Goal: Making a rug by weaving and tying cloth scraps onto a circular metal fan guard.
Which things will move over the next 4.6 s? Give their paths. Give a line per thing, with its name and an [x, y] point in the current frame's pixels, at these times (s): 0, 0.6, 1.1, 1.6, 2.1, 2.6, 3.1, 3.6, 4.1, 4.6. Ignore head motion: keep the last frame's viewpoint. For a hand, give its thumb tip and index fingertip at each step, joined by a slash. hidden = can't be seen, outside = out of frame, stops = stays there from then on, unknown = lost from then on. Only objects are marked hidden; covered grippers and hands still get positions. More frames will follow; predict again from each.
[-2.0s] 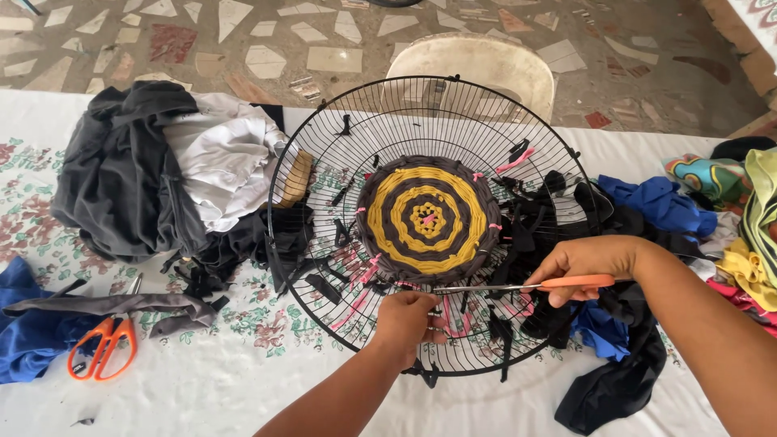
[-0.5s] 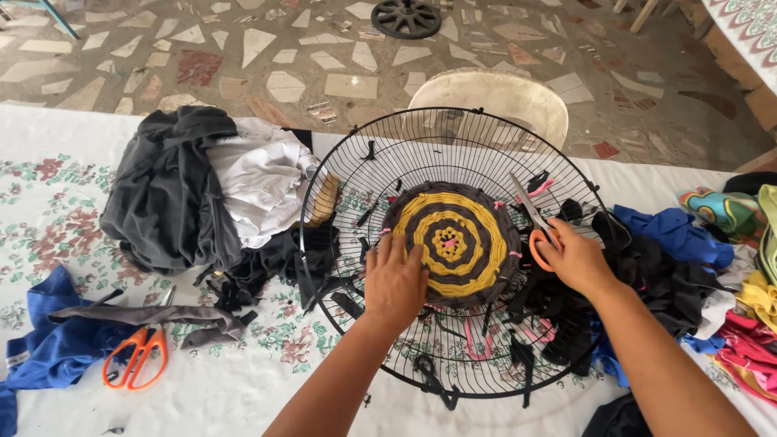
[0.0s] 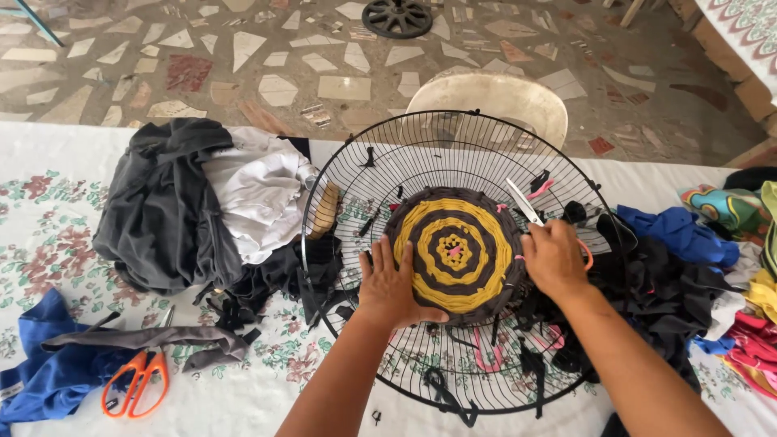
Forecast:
round yellow and gray woven rug: [454, 254] [450, 248] [475, 235] [452, 256] [469, 256] [472, 249] [463, 271] [429, 295] [421, 296] [412, 304]
black wire fan guard: [459, 259] [459, 259] [459, 259] [459, 259] [455, 257] [460, 220] [524, 156] [546, 153] stops
orange-handled scissors: [544, 227] [581, 186] stops
left hand: [448, 325]/[403, 241] [451, 303]/[403, 242] [415, 247]/[403, 243] [420, 258]/[416, 246] [439, 264]/[433, 246] [457, 249]/[458, 228] [428, 278]/[437, 252] [371, 283]/[395, 287] [388, 284]/[368, 250] [400, 298]/[362, 250]
right hand: [529, 242]/[535, 230] [489, 258]/[482, 244] [531, 243]/[519, 224] [569, 282]/[577, 271] [577, 325]/[578, 307] [533, 327]/[524, 285] [528, 260]/[514, 249] [545, 243]/[546, 233] [497, 276]/[498, 261] [469, 283]/[470, 257]

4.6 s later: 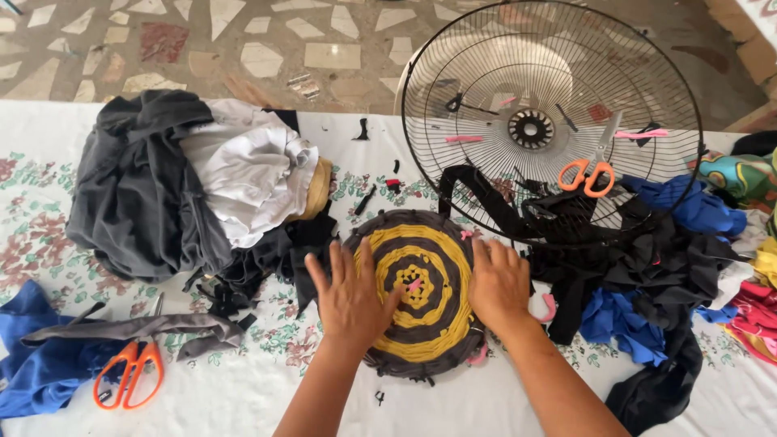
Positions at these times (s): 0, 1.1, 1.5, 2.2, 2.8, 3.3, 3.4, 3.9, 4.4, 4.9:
round yellow and gray woven rug: [413, 293] [418, 300] [421, 307] [425, 286] [423, 288] [423, 288] [423, 288] [429, 299] [449, 307] [468, 311]
left hand: [401, 286]/[360, 239] [400, 350]/[366, 254] [391, 378]/[366, 266] [388, 368]/[351, 261] [403, 374]/[372, 264] [397, 382]/[381, 269] [412, 382]/[384, 272] [399, 305]/[351, 267] [398, 286]/[397, 269] [399, 288]/[416, 283]
right hand: [471, 269]/[471, 242] [441, 330]/[454, 256] [468, 373]/[467, 277] [440, 366]/[445, 277] [421, 367]/[425, 279] [416, 366]/[400, 308] [423, 361]/[418, 292] [484, 294]/[507, 260] [499, 282]/[502, 264] [537, 273]/[514, 264]

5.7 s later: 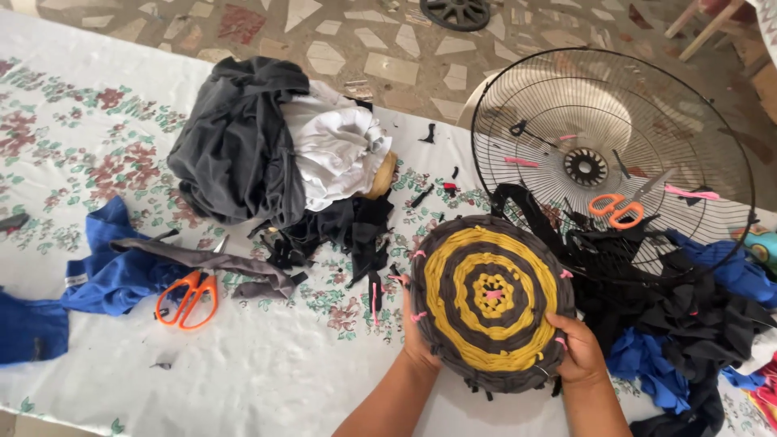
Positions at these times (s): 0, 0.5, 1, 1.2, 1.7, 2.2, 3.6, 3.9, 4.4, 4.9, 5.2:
round yellow and gray woven rug: [492, 301] [446, 271] [437, 268] [371, 275] [328, 285] [249, 303] [318, 291] [323, 283] stops
black wire fan guard: [605, 165] [605, 165] [605, 165] [605, 165] [605, 165] [605, 165] [605, 165] [605, 165] [605, 165] [596, 153] [592, 144]
gray cloth strip: [209, 260] [209, 260] [209, 260] [209, 260] [209, 260] hidden [513, 293] [511, 289] [513, 274] [491, 283] [491, 281]
left hand: [406, 273]/[450, 258] [451, 261]/[493, 244] [419, 248]/[449, 234] [411, 251]/[438, 235] [307, 245]/[327, 224] [263, 234]/[279, 217] [259, 275]/[244, 283] [333, 262]/[317, 242] [436, 260]/[437, 253] [463, 280]/[463, 274] [458, 268]/[462, 256]
right hand: [548, 313]/[531, 297] [532, 270]/[508, 266] [468, 312]/[463, 291] [412, 337]/[398, 316] [341, 322]/[323, 300] [399, 280]/[387, 266] [614, 296]/[608, 292] [610, 291]/[609, 283] [612, 292]/[611, 285] [562, 249]/[539, 252] [559, 247]/[549, 244]

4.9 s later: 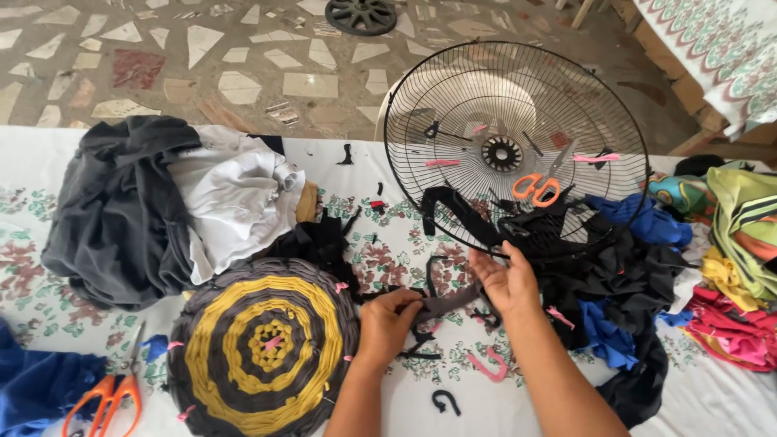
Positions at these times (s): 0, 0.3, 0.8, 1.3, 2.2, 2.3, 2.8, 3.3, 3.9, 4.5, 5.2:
black wire fan guard: [514, 151] [509, 141] [489, 121] [496, 126] stops
gray cloth strip: [443, 302] [443, 295] [445, 295] [426, 298] [447, 306] [455, 313] [440, 330] stops
black cloth strip: [461, 210] [461, 210] [461, 210] [461, 210] [472, 250] [483, 259] [481, 274] stops
left hand: [417, 302]/[416, 295] [409, 292]/[411, 277] [420, 294]/[407, 278] [412, 292]/[409, 275] [429, 308]/[425, 282] [429, 308]/[429, 297] [408, 289]/[411, 275] [429, 304]/[418, 286] [419, 295]/[419, 293] [411, 291]/[415, 290] [421, 296]/[418, 284]
right hand: [506, 244]/[487, 250] [503, 241]/[494, 240] [475, 224]/[470, 226] [445, 247]/[448, 235] [441, 292]/[436, 274] [446, 283]/[446, 262] [441, 290]/[435, 276] [436, 292]/[434, 285] [440, 297]/[439, 282] [440, 297]/[438, 287] [433, 294]/[432, 279]

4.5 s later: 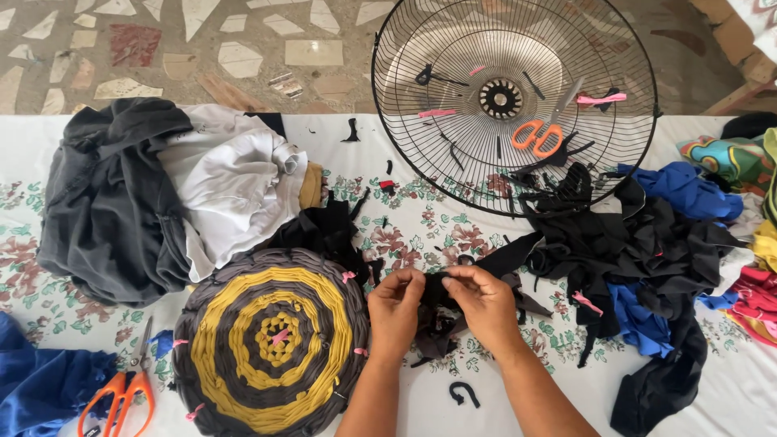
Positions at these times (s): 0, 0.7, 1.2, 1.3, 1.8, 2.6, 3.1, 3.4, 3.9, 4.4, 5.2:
black cloth strip: [493, 261] [492, 262] [493, 262] [492, 262] [492, 262] [481, 274] [467, 298] [465, 292] [468, 295] [464, 287] [442, 294]
left hand: [419, 278]/[423, 277] [429, 283]/[426, 271] [422, 282]/[422, 274] [422, 283]/[424, 275] [420, 280]/[422, 275] [379, 276]/[388, 272] [355, 266]/[361, 272] [340, 251]/[342, 254] [333, 250]/[328, 247] [410, 302]/[400, 295] [424, 287]/[409, 285]
right hand: [449, 284]/[447, 274] [441, 281]/[440, 266] [441, 281]/[448, 263] [434, 285]/[442, 269] [441, 288]/[453, 251] [453, 286]/[466, 295] [489, 306]/[486, 286] [502, 291]/[504, 273] [506, 295]/[487, 267] [493, 277]/[484, 256] [442, 288]/[434, 281]

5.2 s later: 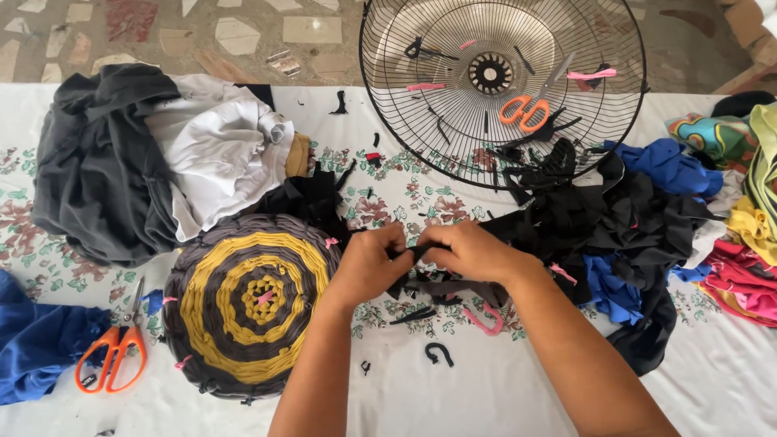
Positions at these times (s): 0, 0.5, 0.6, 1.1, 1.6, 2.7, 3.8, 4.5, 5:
black cloth strip: [419, 252] [419, 231] [422, 233] [422, 233] [404, 239] [432, 243] [461, 262] [444, 253] [439, 241]
left hand: [411, 254]/[396, 252] [314, 215]/[309, 227] [306, 213]/[302, 227] [413, 240]/[406, 233] [385, 189]/[374, 199] [420, 237]/[407, 237] [466, 266]/[469, 252] [451, 260]/[454, 248] [464, 273]/[431, 220]
right hand: [428, 256]/[421, 249] [521, 226]/[515, 226] [541, 224]/[530, 210] [446, 237]/[446, 228] [418, 253]/[419, 246] [455, 246]/[455, 234] [459, 271]/[460, 274] [544, 231]/[558, 221] [479, 234]/[473, 229]

